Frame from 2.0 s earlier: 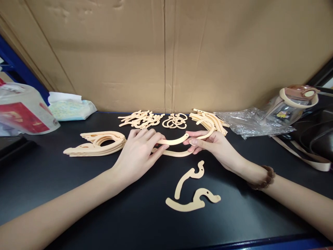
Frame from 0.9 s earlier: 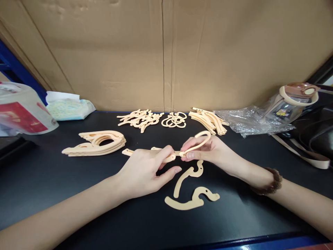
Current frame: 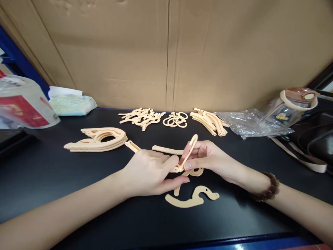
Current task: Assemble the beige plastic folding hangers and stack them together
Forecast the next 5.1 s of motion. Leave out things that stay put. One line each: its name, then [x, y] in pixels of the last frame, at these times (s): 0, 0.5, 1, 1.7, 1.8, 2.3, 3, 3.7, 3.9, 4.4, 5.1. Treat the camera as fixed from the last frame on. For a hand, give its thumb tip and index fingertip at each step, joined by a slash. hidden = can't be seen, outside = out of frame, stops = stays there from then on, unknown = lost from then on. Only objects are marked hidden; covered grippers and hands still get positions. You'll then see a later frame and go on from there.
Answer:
beige hanger hook: [190, 149] [186, 151] [191, 146] [167, 116] [166, 118] [170, 124] [174, 128] [181, 136] [184, 138] [179, 137] [201, 108]
beige curved hanger arm: [148, 158] [145, 156] [144, 155] [143, 149] [145, 149] [152, 162] [154, 165] [155, 168] [157, 168] [154, 166] [178, 136]
beige curved hanger arm: [173, 151] [173, 151] [173, 151] [184, 139] [192, 132] [215, 138] [200, 149] [203, 150] [204, 151] [199, 155] [213, 134]
left hand: [187, 177]/[171, 172] [186, 173]/[166, 169] [184, 168]/[172, 159] [164, 135]/[164, 136] [166, 137]/[165, 138] [171, 142]/[173, 144] [175, 148]/[182, 149] [178, 159]/[186, 158] [179, 160]/[186, 161] [176, 158]/[179, 163] [166, 141]/[170, 136]
right hand: [183, 169]/[182, 162] [177, 172]/[182, 164] [178, 164]/[183, 163] [195, 141]/[193, 141] [201, 130]/[200, 132] [196, 154]/[192, 149] [186, 156]/[183, 151] [191, 156]/[183, 154] [190, 159]/[183, 157] [184, 163]/[179, 157] [199, 132]/[204, 117]

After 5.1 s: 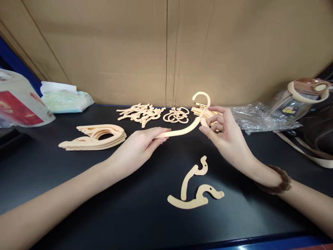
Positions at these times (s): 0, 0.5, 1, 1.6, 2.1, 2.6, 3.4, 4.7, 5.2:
beige hanger hook: [205, 101] [223, 91] [242, 112] [232, 120] [227, 128] [215, 131] [215, 129] [208, 136] [210, 132]
beige curved hanger arm: [180, 132] [188, 133] [196, 137] [198, 142] [198, 143] [193, 150] [194, 155] [192, 157] [192, 150]
beige curved hanger arm: [217, 129] [234, 135] [249, 157] [248, 159] [247, 160] [244, 161] [240, 156] [238, 152] [234, 144]
beige notched hanger end piece: [193, 173] [193, 173] [193, 173] [169, 163] [164, 143] [160, 150] [159, 156] [160, 158] [162, 153]
left hand: [167, 138]/[171, 132] [170, 142]/[175, 132] [180, 157]/[197, 143] [180, 166]/[173, 154] [167, 146]/[165, 147] [171, 150]/[160, 155] [174, 158]/[164, 161] [175, 161]/[163, 164] [173, 153]/[167, 151]
right hand: [203, 128]/[207, 111] [201, 141]/[197, 130] [194, 140]/[190, 140] [191, 142]/[197, 143] [190, 143]/[194, 145] [186, 153]/[191, 151] [186, 158]/[192, 156] [185, 162]/[189, 159] [184, 155]/[190, 151]

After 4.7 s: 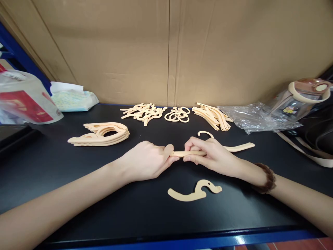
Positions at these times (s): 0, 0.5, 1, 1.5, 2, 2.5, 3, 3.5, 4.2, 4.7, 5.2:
beige hanger hook: [207, 134] [208, 130] [203, 131] [204, 120] [201, 122] [180, 134] [179, 135] [170, 139] [157, 144] [153, 138] [153, 136]
beige curved hanger arm: [191, 153] [192, 147] [184, 145] [179, 145] [179, 148] [159, 158] [163, 155] [158, 144] [145, 138] [144, 139] [143, 136]
beige curved hanger arm: [235, 149] [232, 142] [227, 137] [226, 141] [225, 143] [196, 143] [197, 146] [185, 152] [161, 158] [165, 161] [163, 154]
beige notched hanger end piece: [161, 154] [163, 149] [158, 140] [179, 129] [161, 139] [151, 155] [149, 150] [157, 131] [158, 135] [156, 136] [155, 131]
beige notched hanger end piece: [196, 194] [196, 194] [196, 194] [196, 194] [196, 194] [196, 194] [196, 194] [196, 194] [206, 152] [206, 149] [202, 150]
left hand: [175, 157]/[164, 160] [173, 149]/[168, 147] [165, 143]/[165, 144] [160, 134]/[167, 143] [164, 147]/[175, 145] [148, 141]/[162, 147] [154, 156]/[162, 157] [154, 137]/[161, 139] [151, 138]/[164, 133] [179, 161]/[177, 160] [180, 155]/[177, 150]
right hand: [184, 158]/[189, 156] [184, 151]/[189, 148] [185, 151]/[191, 149] [188, 151]/[196, 140] [185, 153]/[189, 134] [189, 150]/[186, 141] [187, 153]/[183, 139] [186, 169]/[179, 149] [207, 147]/[203, 155] [199, 150]/[205, 155] [193, 156]/[191, 156]

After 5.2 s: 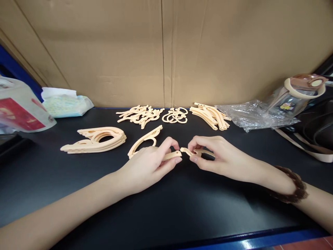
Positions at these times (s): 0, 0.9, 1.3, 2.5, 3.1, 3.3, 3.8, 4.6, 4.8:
beige hanger hook: [150, 140] [155, 143] [153, 139] [155, 141] [156, 140] [156, 140] [157, 142] [170, 146] [176, 147]
beige curved hanger arm: [140, 140] [140, 138] [138, 138] [139, 137] [137, 136] [137, 135] [138, 135] [156, 143] [160, 154]
beige curved hanger arm: [162, 158] [165, 163] [161, 158] [161, 159] [164, 162] [163, 163] [164, 164] [188, 163] [190, 162]
beige notched hanger end piece: [152, 135] [148, 130] [149, 129] [149, 129] [146, 128] [146, 127] [147, 129] [156, 132] [160, 136]
beige notched hanger end piece: [202, 152] [200, 160] [197, 155] [198, 162] [198, 163] [198, 164] [198, 166] [197, 155] [197, 149]
left hand: [179, 158]/[177, 153] [181, 165]/[183, 160] [180, 158]/[179, 151] [181, 159]/[176, 156] [182, 164]/[178, 158] [183, 165]/[178, 159] [182, 167]/[178, 160] [175, 161]/[179, 147] [176, 161]/[177, 143]
right hand: [193, 159]/[191, 158] [185, 161]/[188, 173] [186, 157]/[178, 158] [184, 166]/[181, 164] [185, 177]/[182, 168] [186, 176]/[183, 169] [189, 175]/[189, 172] [197, 160]/[188, 153] [202, 154]/[182, 145]

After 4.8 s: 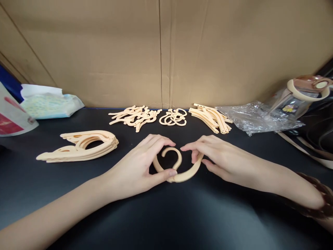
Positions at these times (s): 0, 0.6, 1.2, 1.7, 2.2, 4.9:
beige hanger hook: [175, 154] [186, 162] [177, 158] [150, 141] [89, 132] hidden
beige curved hanger arm: [157, 163] [177, 180] [173, 178] [156, 163] [84, 148] hidden
beige curved hanger arm: [190, 172] [199, 166] [183, 153] [159, 135] [90, 127] hidden
beige notched hanger end piece: [156, 142] [171, 159] [164, 170] [138, 157] [63, 143] hidden
beige notched hanger end piece: [198, 156] [186, 152] [169, 157] [141, 142] [67, 131] hidden
pair of beige hanger end pieces: hidden hidden hidden hidden [123, 113] [131, 113]
left hand: [175, 171]/[176, 150] [172, 173]/[180, 149] [175, 187]/[183, 143] [149, 165]/[158, 125] [78, 145]/[92, 122] [132, 111]/[131, 115]
right hand: [203, 162]/[181, 153] [195, 152]/[188, 146] [190, 169]/[179, 136] [197, 151]/[187, 135] [211, 149]/[200, 143] [211, 154]/[200, 147]

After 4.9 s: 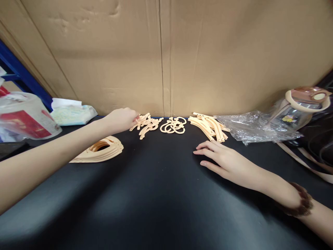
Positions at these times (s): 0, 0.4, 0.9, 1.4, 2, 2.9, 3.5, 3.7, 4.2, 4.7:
pair of beige hanger end pieces: [135, 122] [137, 122] [138, 121] [134, 112] [177, 159] [171, 164] [171, 167] stops
beige hanger hook: hidden hidden hidden hidden [179, 126] [176, 124] [177, 123] [178, 116] [175, 149] [176, 153]
left hand: [137, 121]/[135, 124] [140, 123]/[138, 121] [136, 127]/[137, 122] [130, 120]/[131, 114] [158, 162]/[169, 159] [160, 162]/[167, 163] [158, 165]/[165, 166] [159, 164]/[169, 164] [164, 164]/[168, 164] [155, 157]/[168, 153]
right hand: [203, 162]/[194, 156] [203, 162]/[194, 155] [203, 163]/[195, 156] [203, 162]/[194, 156] [202, 162]/[194, 155] [183, 127]/[183, 125] [183, 125]/[183, 127] [186, 126]/[184, 126] [182, 165]/[183, 168] [214, 132]/[220, 130]

